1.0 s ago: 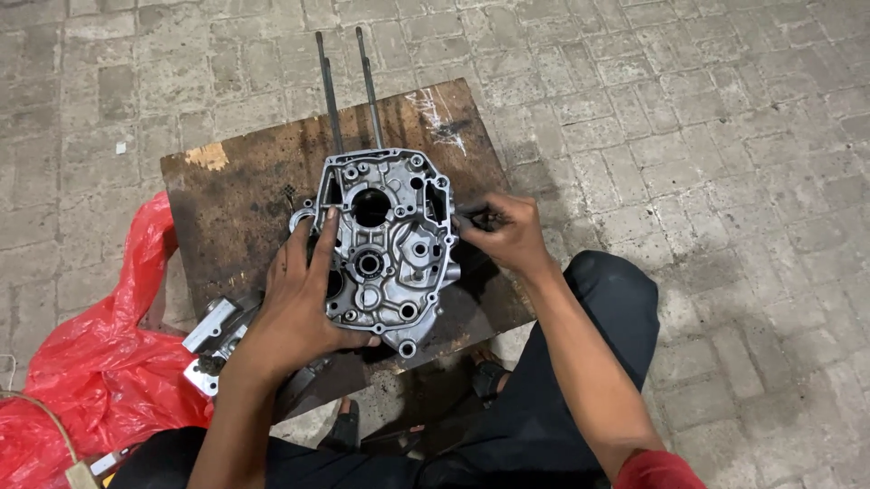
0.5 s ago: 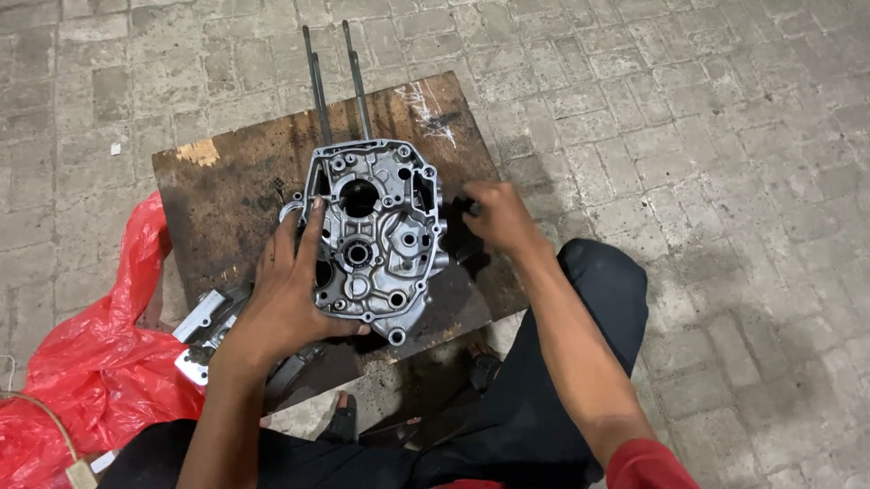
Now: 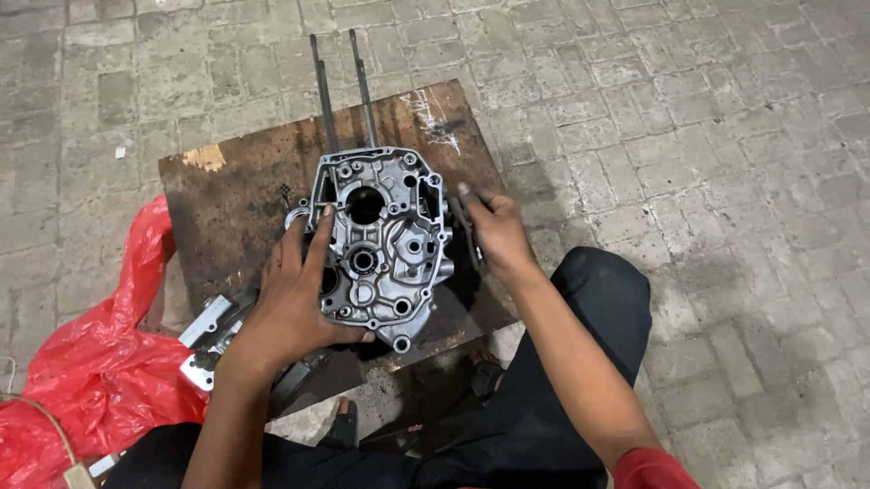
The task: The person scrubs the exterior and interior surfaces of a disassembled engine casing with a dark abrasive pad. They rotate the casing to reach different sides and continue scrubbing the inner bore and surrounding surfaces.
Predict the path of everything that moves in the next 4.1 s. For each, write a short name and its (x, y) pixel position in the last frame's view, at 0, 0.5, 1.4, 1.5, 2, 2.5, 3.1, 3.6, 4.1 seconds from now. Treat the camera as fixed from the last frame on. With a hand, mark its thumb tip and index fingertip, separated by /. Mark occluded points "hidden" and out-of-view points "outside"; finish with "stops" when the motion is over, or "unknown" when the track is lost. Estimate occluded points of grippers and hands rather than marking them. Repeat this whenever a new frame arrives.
dark abrasive pad: (465, 221) (465, 201) (459, 199) (460, 200) (455, 196) (407, 219) (411, 230) (403, 250) (401, 243)
right hand: (462, 193)/(453, 202) (454, 204)/(448, 194) (442, 215)/(449, 198) (443, 215)/(449, 199) (434, 212)/(436, 196) (389, 257)/(385, 229) (393, 266)/(386, 255) (393, 299)/(386, 289) (389, 292)/(385, 280)

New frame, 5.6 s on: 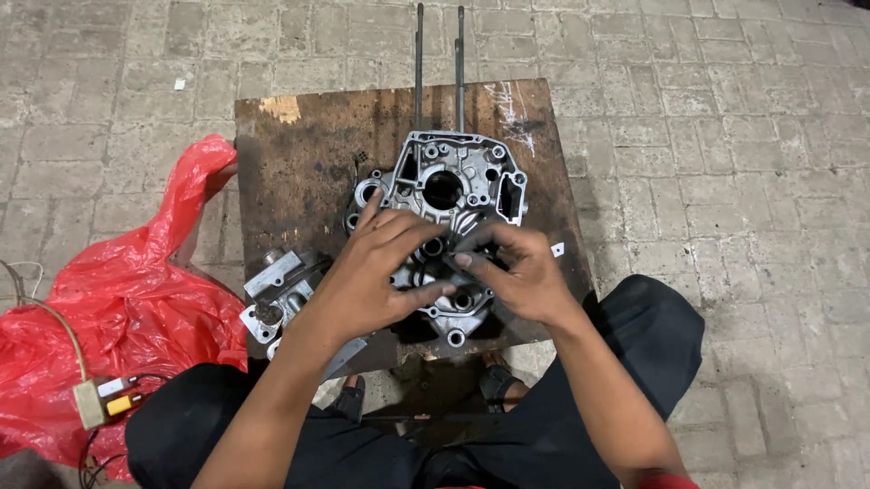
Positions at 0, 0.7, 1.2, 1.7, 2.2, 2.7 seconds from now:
dark abrasive pad: (469, 247) (455, 263) (451, 260) (456, 268) (468, 248) (469, 246)
left hand: (449, 296)/(446, 232) (443, 276)/(437, 265) (433, 268)/(439, 256) (431, 269)/(438, 261) (425, 265)/(432, 243) (421, 269)/(425, 247)
right hand: (461, 263)/(461, 257) (454, 276)/(452, 262) (453, 268)/(450, 266) (450, 275)/(445, 274) (465, 270)/(468, 260) (469, 276)/(466, 272)

